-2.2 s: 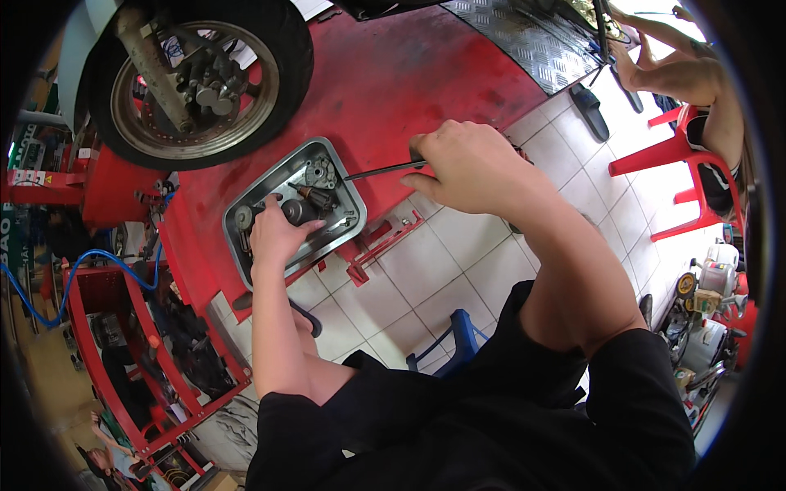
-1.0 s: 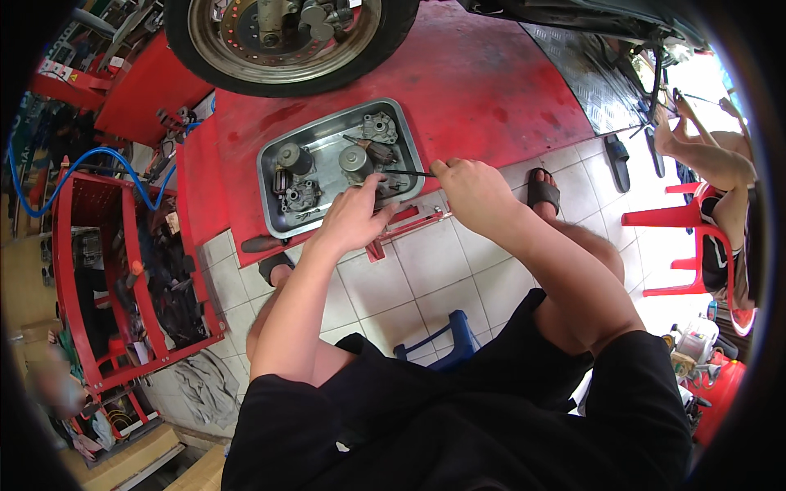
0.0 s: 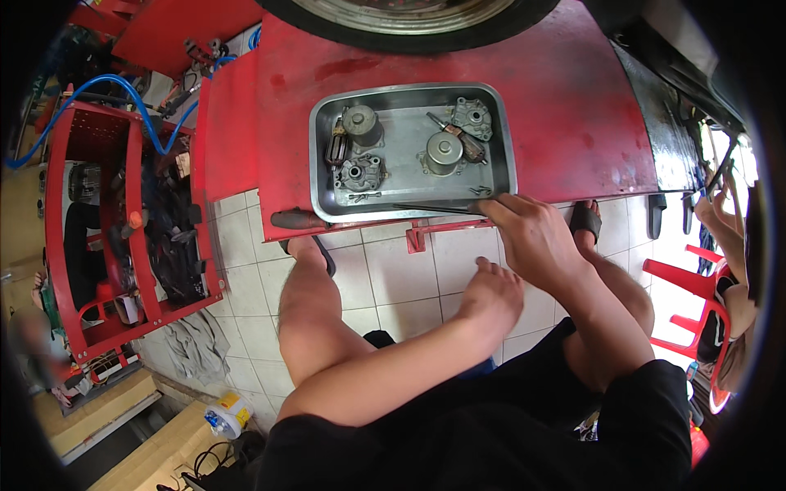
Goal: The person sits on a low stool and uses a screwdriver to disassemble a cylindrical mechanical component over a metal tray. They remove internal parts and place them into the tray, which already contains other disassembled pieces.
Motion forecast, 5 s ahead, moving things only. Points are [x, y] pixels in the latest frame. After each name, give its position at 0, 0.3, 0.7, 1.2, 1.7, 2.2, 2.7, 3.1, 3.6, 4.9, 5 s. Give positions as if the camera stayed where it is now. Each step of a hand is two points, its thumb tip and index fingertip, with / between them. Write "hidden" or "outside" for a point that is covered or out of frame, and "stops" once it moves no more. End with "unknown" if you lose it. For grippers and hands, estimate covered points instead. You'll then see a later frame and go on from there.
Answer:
long black screwdriver: [457, 210] [447, 197] [428, 195] [426, 191] [429, 187] [437, 191] [433, 189] [431, 198] [424, 212] [505, 199] [500, 197]
left hand: [495, 302]/[501, 281] [512, 281]/[528, 255] [501, 280]/[518, 253] [495, 275]/[511, 248] [497, 272]/[512, 244] [497, 268]/[509, 244] [495, 264]/[510, 237] [495, 268]/[509, 241] [487, 274]/[496, 249] [459, 286]/[453, 250] [461, 284]/[455, 248]
right hand: [511, 234]/[489, 207] [496, 232]/[477, 200] [472, 230]/[455, 204] [463, 226]/[449, 201] [467, 226]/[454, 199] [477, 227]/[465, 206] [476, 228]/[461, 203] [471, 231]/[463, 215] [472, 245]/[456, 221] [556, 232]/[546, 207] [551, 235]/[542, 210]

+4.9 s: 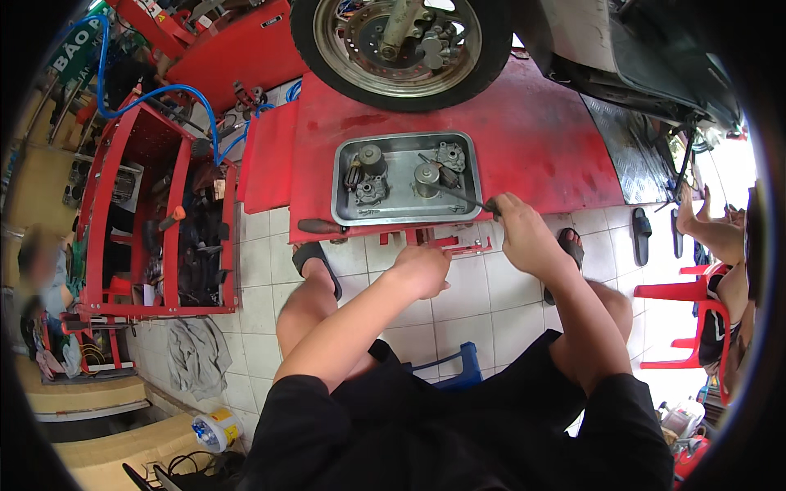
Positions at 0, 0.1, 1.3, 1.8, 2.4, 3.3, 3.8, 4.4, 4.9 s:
long black screwdriver: [469, 201] [466, 201] [498, 195] [498, 193] [494, 184] [479, 183] [490, 183] [469, 188] [464, 191]
dark motor armature with copper windings: [352, 176] [352, 176] hidden [334, 133] [465, 186] [472, 190] [477, 191] [460, 198] [446, 204]
left hand: [442, 286]/[438, 258] [443, 284]/[439, 255] [356, 178]/[336, 166] [346, 144]/[326, 141] [462, 194]/[469, 171] [461, 205]/[477, 177] [470, 203]/[482, 176] [457, 201]/[462, 188] [442, 213]/[448, 190]
right hand: [513, 225]/[502, 205] [510, 229]/[500, 209] [532, 225]/[526, 211] [520, 211]/[528, 204] [500, 189]/[513, 203] [493, 196]/[499, 204] [502, 195]/[511, 207] [492, 203]/[497, 209] [482, 206]/[493, 211]

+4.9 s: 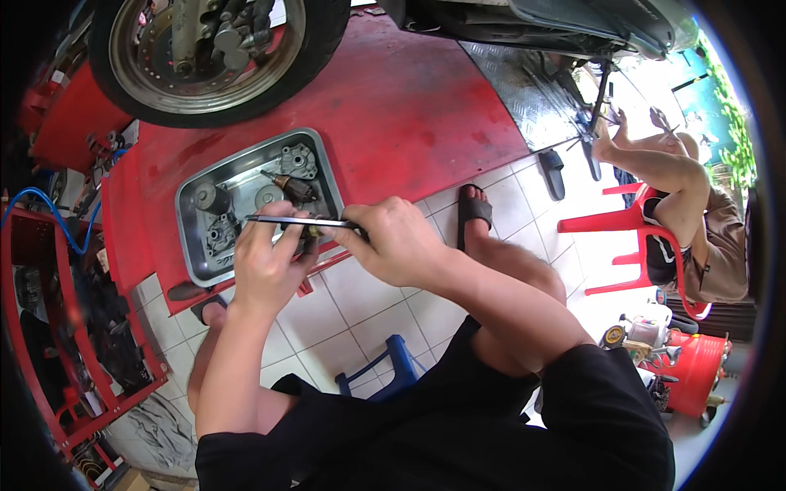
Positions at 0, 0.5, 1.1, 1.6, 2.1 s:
long black screwdriver: [316, 222] [327, 215] [314, 207] [314, 198] [306, 201]
dark motor armature with copper windings: [302, 238] [309, 239] [298, 234] [321, 217] hidden
cylindrical metal motor housing: [211, 199] [211, 199] [211, 199] [208, 198] [190, 186]
left hand: [305, 244]/[302, 219] [316, 241]/[310, 213] [308, 251]/[296, 211] [220, 205]/[193, 183] [192, 191]/[177, 174]
right hand: [343, 235]/[361, 232] [340, 230]/[356, 232] [329, 226]/[343, 233] [340, 216]/[354, 223] [340, 223]/[355, 231]

